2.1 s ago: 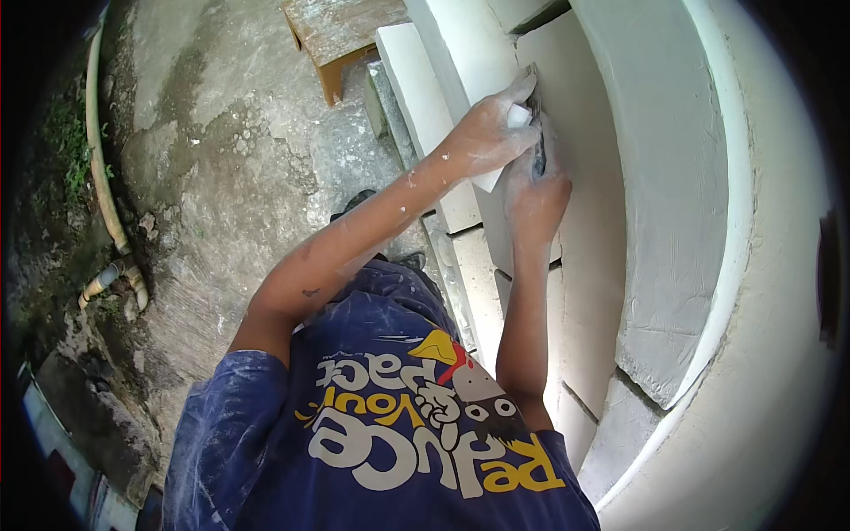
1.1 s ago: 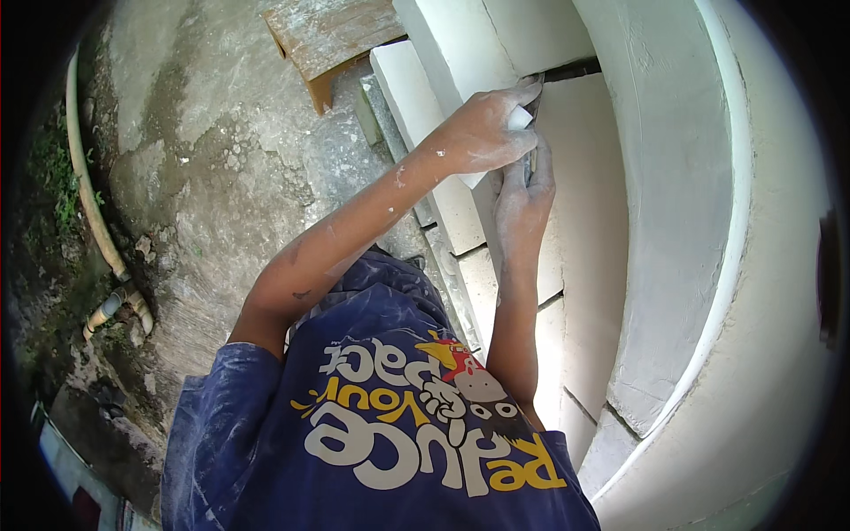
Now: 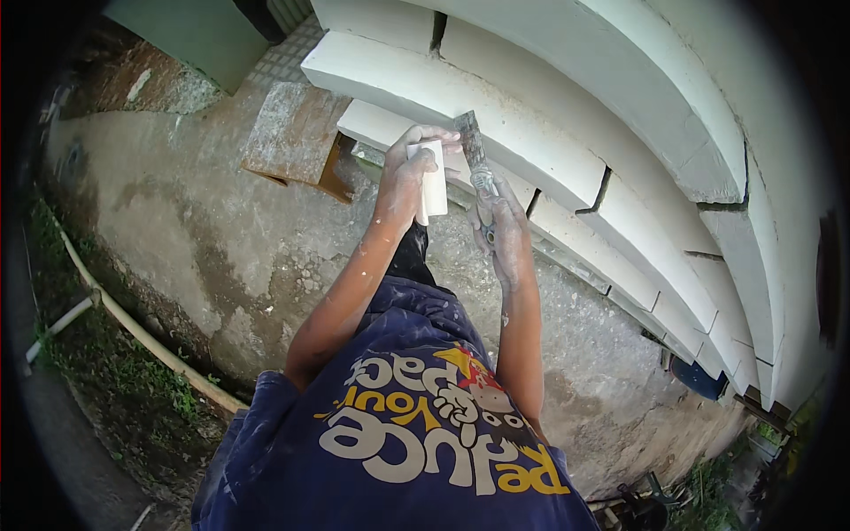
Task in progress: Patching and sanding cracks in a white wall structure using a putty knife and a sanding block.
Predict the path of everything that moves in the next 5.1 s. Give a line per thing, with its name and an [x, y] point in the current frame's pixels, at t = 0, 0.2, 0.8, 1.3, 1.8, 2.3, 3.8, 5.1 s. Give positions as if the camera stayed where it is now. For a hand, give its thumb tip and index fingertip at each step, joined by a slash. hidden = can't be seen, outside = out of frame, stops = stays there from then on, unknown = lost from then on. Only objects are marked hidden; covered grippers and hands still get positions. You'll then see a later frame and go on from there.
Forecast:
metal putty knife: [481, 175] [492, 192] [409, 127] [399, 108] [347, 44] [339, 44] [322, 54] [380, 58]
folded white sandpaper block: [429, 179] [444, 206] [373, 136] [403, 132] [340, 78] [326, 74] [323, 77] [387, 81]
left hand: [439, 151]/[441, 126] [439, 177]/[477, 169] [418, 110]/[427, 136] [421, 121]/[425, 130] [352, 67]/[353, 61] [339, 70]/[340, 64] [336, 68]/[345, 65] [393, 83]/[391, 76]
right hand: [487, 195]/[478, 169] [488, 227]/[498, 191] [346, 172]/[422, 133] [356, 151]/[434, 129] [318, 104]/[389, 62] [501, 137]/[532, 119] [458, 125]/[488, 101] [347, 107]/[412, 79]

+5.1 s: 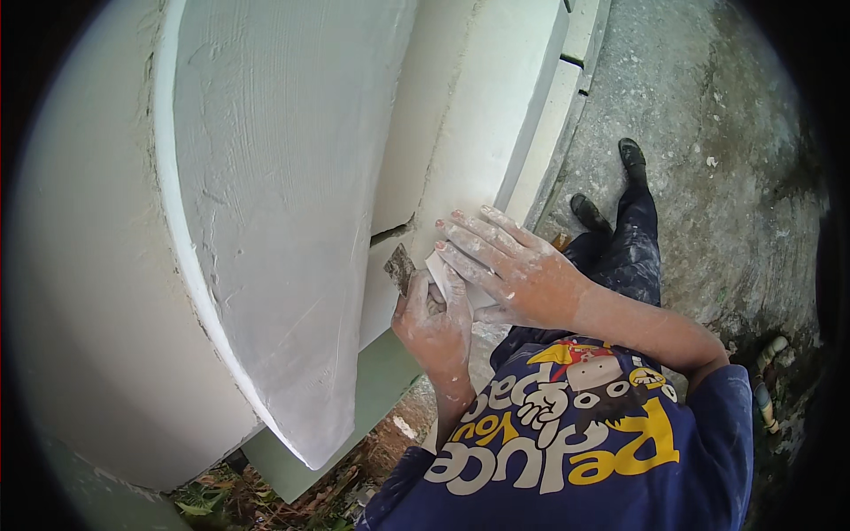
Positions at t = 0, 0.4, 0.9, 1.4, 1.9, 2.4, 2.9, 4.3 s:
metal putty knife: [420, 289] [391, 298] [400, 299] [412, 284] [413, 284] [423, 285] [439, 258] [415, 266]
folded white sandpaper block: [448, 277] [406, 208] [422, 130] [417, 143] [428, 118] [448, 56] [471, 29] outside
left hand: [449, 271]/[441, 272] [421, 290]/[421, 276] [415, 290]/[420, 285] [435, 291]/[428, 275] [435, 303]/[421, 262] [434, 286]/[426, 255] [447, 244]/[451, 215] [432, 281]/[442, 260]
right hand: [478, 313]/[442, 252] [394, 250]/[413, 161] [408, 161]/[427, 99] [394, 166]/[437, 110] [411, 132]/[451, 82] [433, 68]/[450, 24] [458, 39]/[473, 18] [452, 18]/outside

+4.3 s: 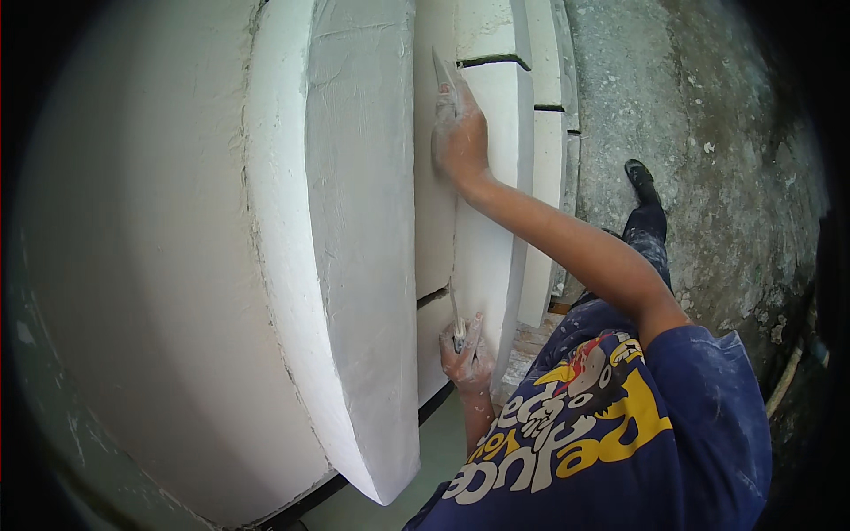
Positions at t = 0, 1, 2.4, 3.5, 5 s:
metal putty knife: [458, 325] [441, 314] [441, 314] [437, 321] [434, 350]
folded white sandpaper block: [445, 80] [436, 94] [436, 104] [434, 170] [384, 86]
left hand: [476, 336]/[480, 315] [463, 334]/[461, 309] [464, 331]/[465, 309] [463, 333]/[461, 316] [477, 358]/[462, 334]
right hand: [437, 112]/[441, 89] [436, 108]/[427, 93] [429, 137]/[431, 92] [426, 198]/[436, 151] [382, 121]/[392, 64]

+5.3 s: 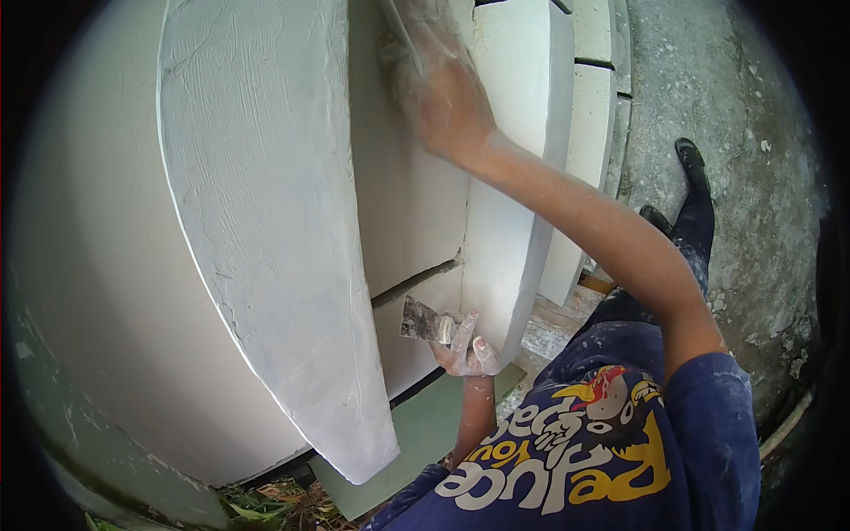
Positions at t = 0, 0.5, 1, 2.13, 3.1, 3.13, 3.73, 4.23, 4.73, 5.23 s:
metal putty knife: [438, 327] [439, 319] [450, 310] [485, 246] [465, 103] [464, 109] [471, 99] [475, 94] [481, 66] [479, 49]
folded white sandpaper block: [404, 33] outside outside outside outside stops
left hand: [479, 339]/[469, 311] [479, 334]/[473, 309] [481, 327]/[478, 306] [503, 275]/[505, 242] [480, 136]/[451, 105] [479, 138]/[451, 109] [486, 133]/[456, 105] [499, 117]/[463, 92] [504, 92]/[469, 69] [502, 74]/[468, 51]
right hand: [394, 63]/[392, 1] [398, 7]/outside outside outside outside outside outside outside outside outside

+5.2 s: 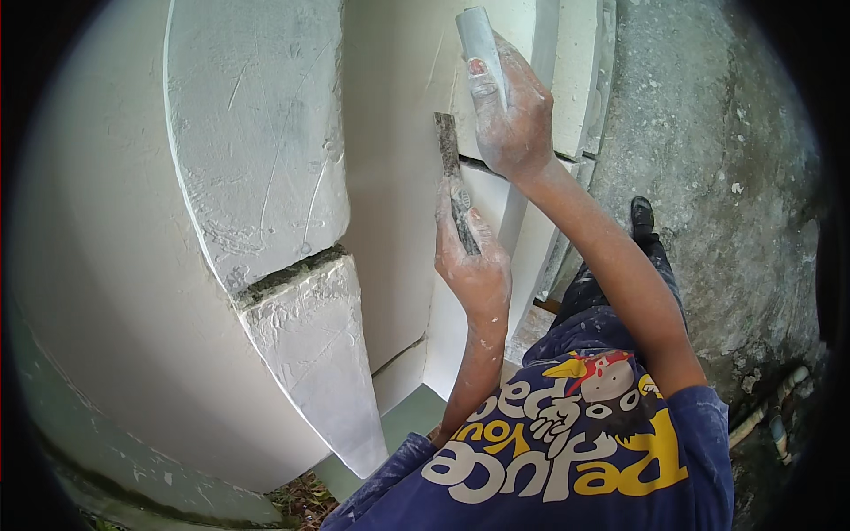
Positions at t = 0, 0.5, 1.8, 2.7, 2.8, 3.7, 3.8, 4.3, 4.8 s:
metal putty knife: [456, 186] [456, 185] [434, 192] [437, 139] [431, 152] [444, 107] [444, 94] [451, 85] [457, 82]
folded white sandpaper block: [482, 58] [488, 62] [498, 48] [494, 48] [490, 53] [483, 50] [490, 48] [502, 40] [506, 39]
left hand: [471, 215]/[447, 186] [470, 209]/[447, 182] [448, 222]/[422, 190] [448, 173]/[419, 141] [448, 175]/[418, 143] [457, 129]/[428, 102] [457, 121]/[429, 96] [461, 102]/[434, 81] [466, 102]/[437, 81]
right hand: [476, 68]/[480, 39] [480, 66]/[480, 43] [496, 61]/[483, 47] [490, 60]/[486, 37] [484, 64]/[490, 27] [479, 58]/[487, 20] [482, 54]/[490, 20] [512, 36]/[486, 38] [511, 41]/[488, 39]

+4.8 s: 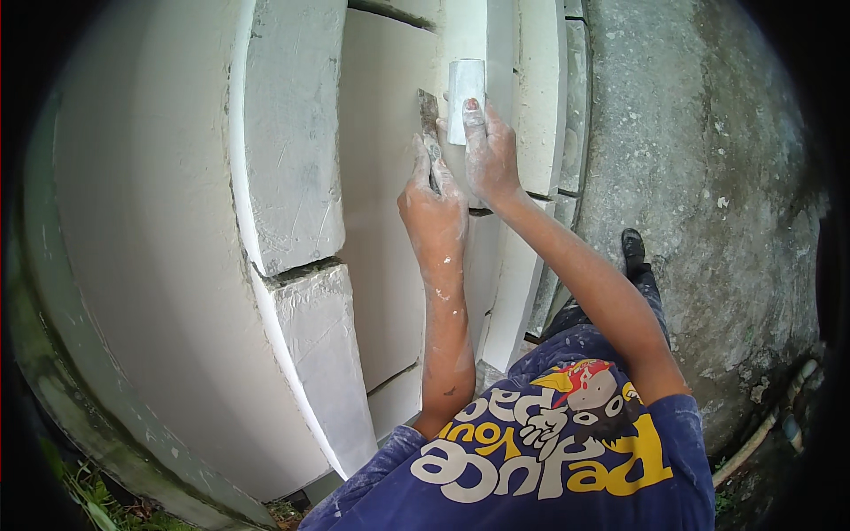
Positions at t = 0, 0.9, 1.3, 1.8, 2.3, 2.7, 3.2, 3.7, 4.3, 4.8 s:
metal putty knife: [430, 141] [429, 136] [419, 136] [418, 139] [421, 138] [430, 125] [421, 119] [427, 96] [447, 123] [446, 145]
folded white sandpaper block: [466, 101] [466, 108] [468, 108] [462, 113] [467, 113] [478, 115] [466, 122] [466, 114] [490, 120] [438, 119]
left hand: [437, 157]/[416, 141] [433, 151]/[414, 133] [427, 156]/[407, 137] [429, 159]/[413, 143] [426, 157]/[412, 139] [440, 141]/[420, 122] [437, 133]/[415, 114] [439, 119]/[419, 104] [459, 148]/[437, 126] [467, 180]/[447, 164]
right hand: [468, 103]/[454, 101] [467, 109]/[454, 101] [465, 112]/[454, 100] [464, 115]/[453, 101] [467, 120]/[458, 103] [480, 123]/[464, 103] [466, 128]/[458, 107] [460, 126]/[463, 94] [485, 128]/[479, 112] [435, 146]/[427, 93]

